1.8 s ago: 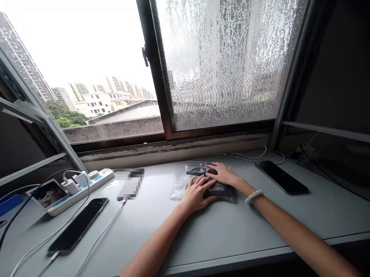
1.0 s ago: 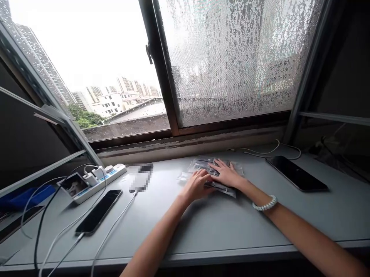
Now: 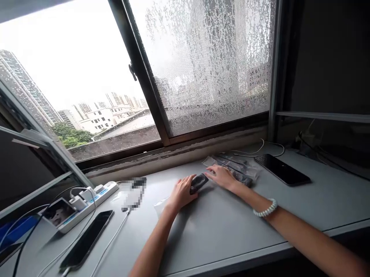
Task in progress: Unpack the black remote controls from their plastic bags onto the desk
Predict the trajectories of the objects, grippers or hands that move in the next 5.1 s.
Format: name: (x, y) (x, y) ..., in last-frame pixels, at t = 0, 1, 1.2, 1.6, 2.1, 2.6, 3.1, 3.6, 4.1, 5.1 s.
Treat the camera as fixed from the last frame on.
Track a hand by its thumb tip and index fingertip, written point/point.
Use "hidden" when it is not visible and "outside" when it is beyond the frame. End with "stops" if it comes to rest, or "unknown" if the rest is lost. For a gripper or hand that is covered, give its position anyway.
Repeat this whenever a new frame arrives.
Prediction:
black remote control: (191, 189) (193, 167) (188, 173) (182, 182) (176, 190) (177, 196) (181, 197) (181, 195) (184, 194) (185, 188)
clear plastic bag: (183, 194) (189, 166) (183, 171) (182, 178) (182, 185) (183, 191) (185, 193) (186, 191) (188, 191) (190, 186)
left hand: (195, 193)/(197, 176) (186, 173)/(185, 179) (186, 172)/(187, 175) unknown
right hand: (206, 173)/(206, 171) (209, 163)/(208, 166) (205, 168)/(203, 171) (202, 170)/(200, 168) (205, 167)/(205, 168) (205, 175)/(203, 177) (199, 179)/(199, 188) (201, 181)/(202, 183) (203, 179)/(206, 182) (203, 182)/(205, 182)

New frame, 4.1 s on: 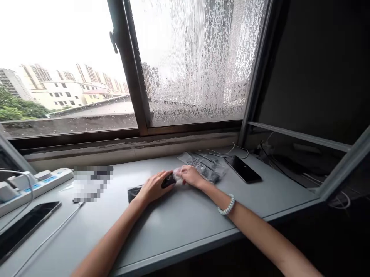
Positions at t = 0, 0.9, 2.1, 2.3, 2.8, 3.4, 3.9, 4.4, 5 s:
black remote control: (151, 187) (154, 182) (188, 169) (186, 174) (179, 171) (133, 170) (133, 171) (129, 177) (129, 177)
clear plastic bag: (157, 185) (160, 180) (146, 187) (149, 192) (155, 192) stops
black remote control: (202, 169) (202, 169) (202, 169) (202, 169) (202, 169) (202, 169) (197, 171) (193, 165) (170, 174)
clear plastic bag: (199, 167) (199, 167) (199, 167) (199, 167) (199, 167) (199, 167) (193, 170) (188, 162) (166, 174)
left hand: (173, 183)/(173, 172) (173, 182)/(173, 170) (157, 176)/(150, 185) (167, 179)/(165, 181) (177, 183)/(174, 167) (136, 174)/(131, 168) (133, 174)/(130, 169) (166, 169)/(162, 153) (168, 179)/(170, 170)
right hand: (175, 174)/(177, 177) (174, 177)/(176, 178) (205, 156)/(198, 155) (200, 156)/(193, 157) (191, 158)/(187, 159) (191, 170)/(189, 163) (188, 172)/(188, 161) (178, 167)/(176, 160) (171, 183)/(164, 179)

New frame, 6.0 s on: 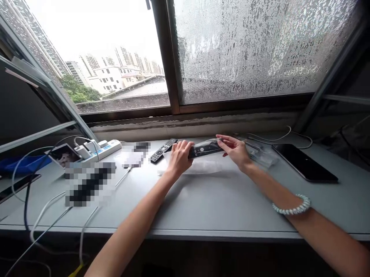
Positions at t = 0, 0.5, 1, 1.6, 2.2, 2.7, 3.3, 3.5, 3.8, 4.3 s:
black remote control: (202, 149) (203, 147) (210, 136) (177, 147) (189, 165) (179, 175) (176, 188) (169, 188) (165, 182) (188, 171)
clear plastic bag: (201, 149) (198, 149) (204, 134) (180, 139) (197, 159) (189, 165) (190, 173) (187, 173) (184, 169) (196, 163)
left hand: (190, 155)/(194, 146) (193, 154)/(197, 146) (193, 148)/(188, 140) (185, 138)/(188, 140) (195, 151)/(188, 161) (193, 153)/(186, 163) (197, 156)/(190, 161) (196, 157)/(188, 163) (193, 153)/(186, 160) (199, 168)/(194, 157)
right hand: (218, 141)/(216, 135) (220, 138)/(214, 138) (222, 138)/(217, 140) (208, 150)/(202, 148) (222, 140)/(217, 142) (212, 149)/(208, 154) (211, 158)/(212, 167) (208, 167)/(210, 171) (205, 165)/(208, 166) (208, 155)/(207, 157)

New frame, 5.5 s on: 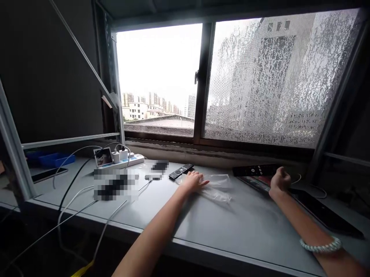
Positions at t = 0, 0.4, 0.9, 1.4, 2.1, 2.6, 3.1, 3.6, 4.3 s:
black remote control: (258, 171) (248, 171) (234, 170) (219, 170) (188, 172) (189, 171) (187, 174) (189, 173) (183, 175)
clear plastic bag: (205, 181) (214, 185) (220, 196) stops
left hand: (209, 183)/(202, 182) (217, 182)/(211, 186) (223, 186)/(219, 180) (210, 165)/(210, 165) (183, 174)/(179, 168) (185, 180)/(181, 173) (172, 167)/(175, 164) (189, 169)/(183, 166) (205, 173)/(200, 166)

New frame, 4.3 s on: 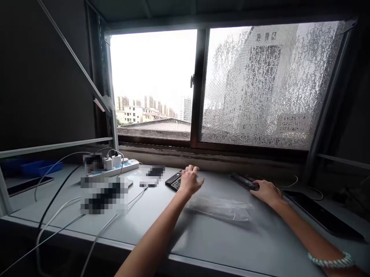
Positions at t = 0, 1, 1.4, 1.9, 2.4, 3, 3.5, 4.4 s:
black remote control: (250, 185) (226, 179) (207, 179) (208, 179) (210, 183) (215, 179) (240, 176) (249, 175)
clear plastic bag: (254, 187) (231, 179) (210, 179) (215, 178) (216, 184) (217, 180) (215, 178) (223, 200)
left hand: (204, 179)/(199, 172) (217, 183)/(219, 167) (198, 180)/(204, 177) (207, 183)/(204, 177) (223, 192)/(211, 180) (214, 185)/(210, 176) (215, 183)/(208, 177) (221, 198)/(217, 191)
right hand: (252, 190)/(251, 185) (231, 183)/(230, 179) (242, 174)/(238, 173) (237, 182)/(235, 179) (234, 185)/(230, 187) (237, 182)/(234, 182) (257, 173)/(253, 174) (262, 174)/(261, 175)

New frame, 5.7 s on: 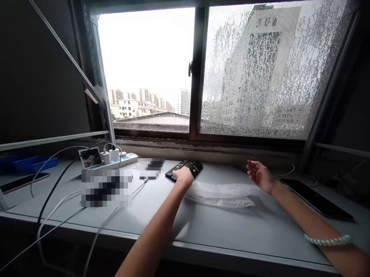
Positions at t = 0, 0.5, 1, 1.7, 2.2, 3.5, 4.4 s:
black remote control: (256, 172) (256, 172) (256, 172) (259, 176) (258, 166) (222, 170) (213, 169)
clear plastic bag: (260, 175) (260, 175) (260, 175) (262, 177) (259, 167) (226, 170) (219, 168)
right hand: (251, 164)/(248, 162) (251, 163)/(247, 163) (249, 171)/(248, 168) (252, 177)/(256, 174) (251, 164)/(253, 163) (235, 171)/(232, 160) (240, 169)/(237, 168)

